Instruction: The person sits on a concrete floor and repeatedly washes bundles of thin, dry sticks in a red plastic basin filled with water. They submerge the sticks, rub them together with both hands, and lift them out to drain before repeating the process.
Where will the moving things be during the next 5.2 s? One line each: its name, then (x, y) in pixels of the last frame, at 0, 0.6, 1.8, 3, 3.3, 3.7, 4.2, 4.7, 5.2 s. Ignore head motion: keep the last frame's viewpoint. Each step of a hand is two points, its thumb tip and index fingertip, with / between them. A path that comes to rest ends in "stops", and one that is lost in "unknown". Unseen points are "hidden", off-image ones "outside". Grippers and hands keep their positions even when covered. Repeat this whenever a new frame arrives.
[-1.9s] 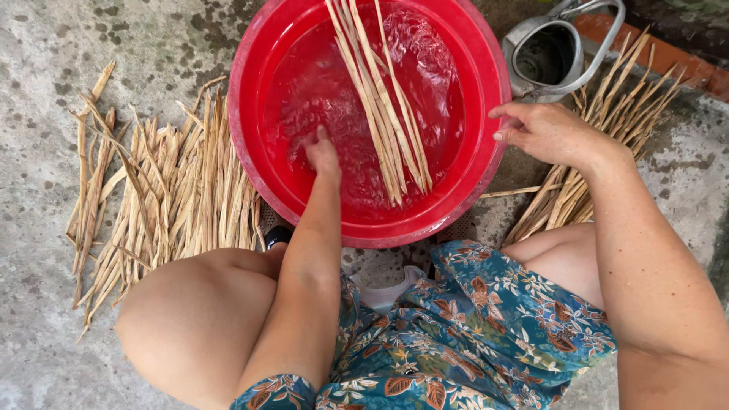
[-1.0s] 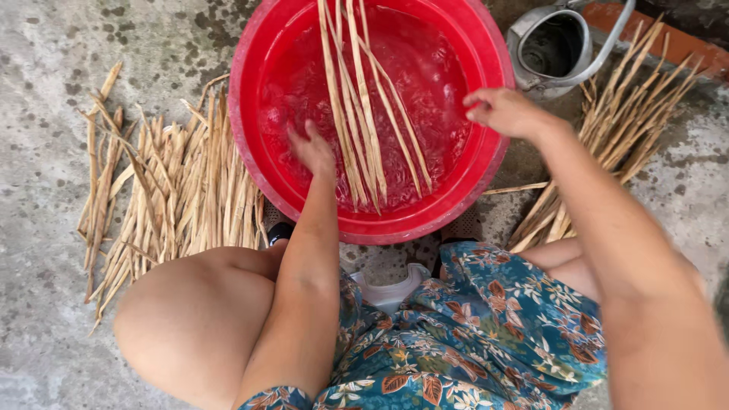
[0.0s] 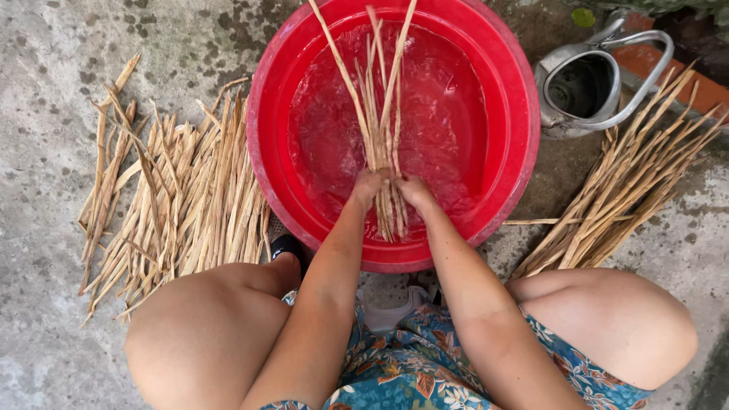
bundle of thin tan sticks: (377, 125) (362, 126) (447, 85) (374, 56) (439, 96) (439, 132) (437, 138) (383, 87) (492, 89)
left hand: (395, 162)/(379, 167) (373, 168)/(372, 172) (427, 128)/(419, 149) (373, 127)/(375, 140) (423, 174)/(404, 196) (382, 188)/(380, 166) (435, 191)/(419, 199) (399, 133)/(399, 140) (458, 182)/(458, 164)
right hand: (393, 169)/(395, 175) (411, 152)/(418, 151) (472, 75)/(447, 79) (571, 63)/(564, 63) (431, 106)/(426, 87) (695, 80)/(660, 58) (448, 112)/(444, 106) (548, 92)/(491, 88) (480, 97)/(458, 98)

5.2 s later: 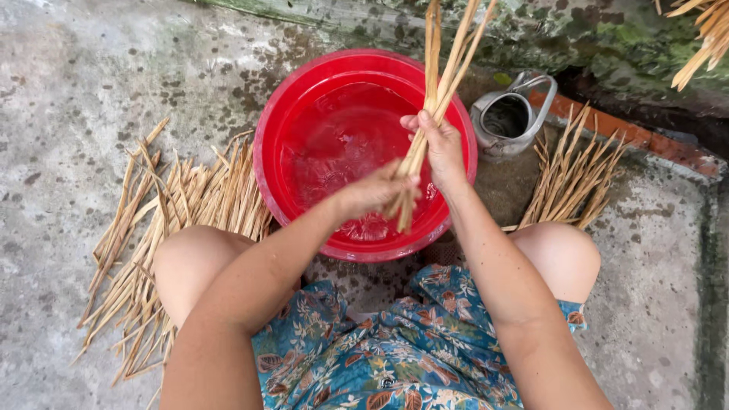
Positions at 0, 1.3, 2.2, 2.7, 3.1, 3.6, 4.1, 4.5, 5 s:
bundle of thin tan sticks: (433, 112) (387, 114) (381, 119) (393, 120) (391, 120) (390, 118) (397, 133) (401, 133) (425, 165)
left hand: (416, 174)/(418, 167) (375, 124)/(397, 131) (363, 111)/(398, 128) (374, 121)/(401, 129) (391, 134)/(403, 153) (383, 122)/(408, 126) (388, 127)/(414, 138) (405, 140)/(412, 137) (417, 175)/(417, 188)
right hand: (423, 113)/(410, 119) (391, 137)/(386, 121) (383, 130)/(378, 117) (392, 133)/(391, 111) (398, 119)/(383, 117) (387, 121)/(398, 99) (405, 120)/(406, 99) (408, 106)/(402, 86) (553, 88)/(535, 90)

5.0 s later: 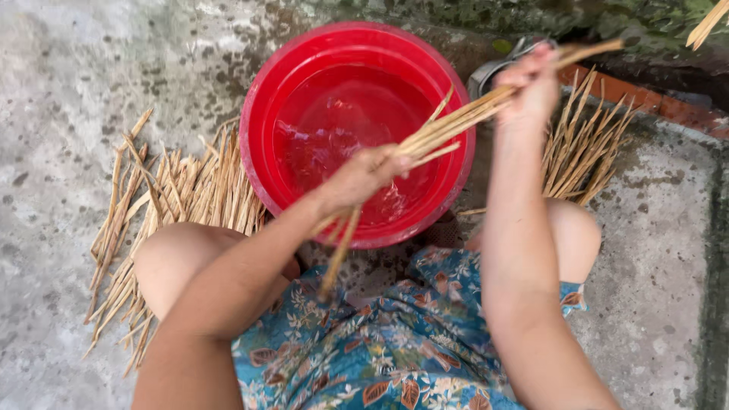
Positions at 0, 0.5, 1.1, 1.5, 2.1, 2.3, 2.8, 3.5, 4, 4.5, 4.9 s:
bundle of thin tan sticks: (419, 143) (294, 82) (331, 84) (345, 82) (352, 87) (353, 89) (377, 97) (371, 97) (416, 99) (373, 104) (385, 106)
left hand: (409, 155)/(411, 169) (303, 70)/(317, 84) (337, 70)/(343, 56) (336, 57)/(333, 28) (355, 80)/(355, 61) (361, 87)/(364, 73) (371, 119)/(385, 114) (373, 126)/(391, 123) (401, 153)/(405, 161) (368, 116)/(394, 127) (376, 120)/(393, 120)
right hand: (555, 50)/(535, 54) (529, 58)/(552, 26) (376, 121)/(396, 66) (356, 142)/(355, 144) (369, 134)/(362, 156) (381, 127)/(371, 139) (382, 119)/(384, 100) (384, 118)/(384, 95) (410, 104)/(397, 103) (370, 117)/(369, 103) (385, 114)/(380, 112)

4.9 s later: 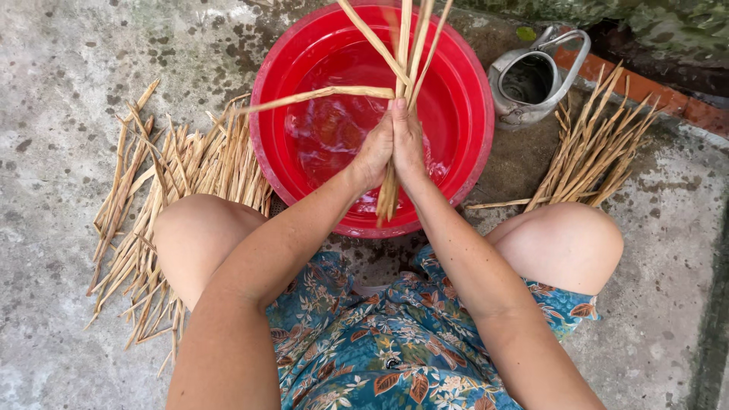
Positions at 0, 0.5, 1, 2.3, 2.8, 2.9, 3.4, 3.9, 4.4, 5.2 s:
bundle of thin tan sticks: (403, 91) (423, 107) (381, 103) (350, 115) (367, 130) (369, 134) (370, 123) (415, 116) (351, 146) (671, 118)
left hand: (394, 106)/(410, 107) (410, 122)/(413, 147) (386, 132)/(363, 107) (366, 135)/(371, 134) (373, 168)/(373, 167) (376, 171)/(373, 173) (380, 183)/(370, 176) (342, 162)/(340, 169) (362, 176)/(363, 178) (319, 97)/(327, 110)
right hand: (404, 100)/(397, 97) (411, 97)/(405, 83) (438, 96)/(441, 88) (389, 151)/(385, 154) (379, 165)/(380, 163) (388, 163)/(387, 161) (369, 168)/(370, 169) (405, 165)/(414, 152) (358, 201)/(364, 212) (718, 154)/(714, 167)

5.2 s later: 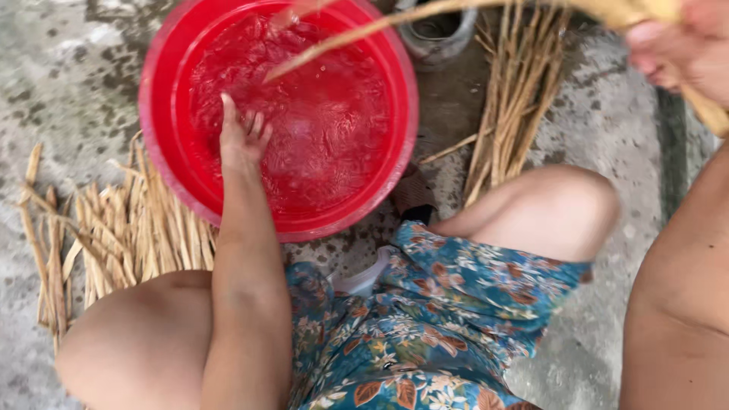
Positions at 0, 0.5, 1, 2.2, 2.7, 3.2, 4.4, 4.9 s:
bundle of thin tan sticks: (581, 7) (519, 116) (512, 116) (509, 88) (509, 88) (509, 88) (509, 88) hidden
bundle of thin tan sticks: hidden hidden hidden (163, 240) (81, 200) hidden (271, 142) (203, 96)
left hand: (224, 99)/(240, 110) (178, 54)/(193, 56) (28, 117)/(20, 110) (171, 248)/(166, 250) (107, 186)/(94, 172) unknown
right hand: (635, 30)/(634, 45) (501, 160)/(511, 157) (498, 172)/(510, 170) (426, 72)/(414, 53) (430, 79)/(420, 57) (431, 94)/(419, 76) (318, 185)/(318, 187) (341, 123)/(342, 131)

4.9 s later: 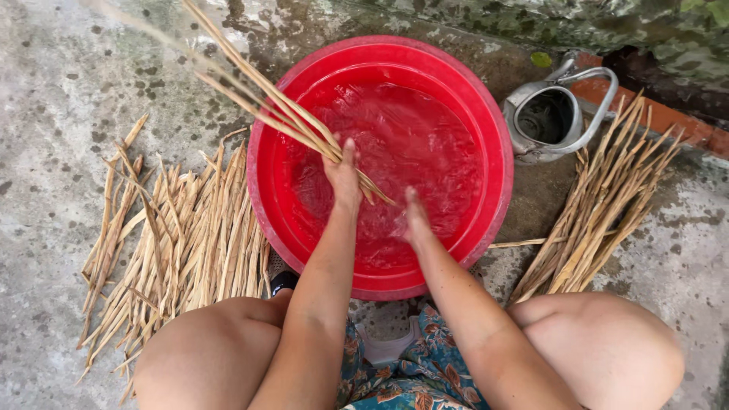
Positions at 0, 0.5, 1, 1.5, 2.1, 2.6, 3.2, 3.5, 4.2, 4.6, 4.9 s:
bundle of thin tan sticks: (294, 120) (339, 162) (415, 174) (362, 161) (396, 206) (378, 171) (325, 166) (408, 190) (319, 139) (392, 208) (295, 133)
left hand: (350, 142)/(338, 135) (349, 194)/(350, 177) (428, 236)/(410, 237) (354, 194)/(346, 207) (373, 245)/(359, 249) (389, 219)/(376, 210) (325, 175)/(338, 180) (393, 230)/(386, 224) (303, 161)/(308, 172) (371, 249)/(370, 236) (275, 150)/(293, 156)
right hand: (412, 182)/(408, 187) (415, 184)/(421, 189) (404, 172)/(401, 174) (454, 127)/(408, 132) (485, 142)/(471, 137) (373, 157)/(364, 153) (441, 144)/(396, 148) (401, 140)/(388, 142) (399, 155)/(358, 156) (456, 143)/(443, 143) (454, 144)/(411, 148)

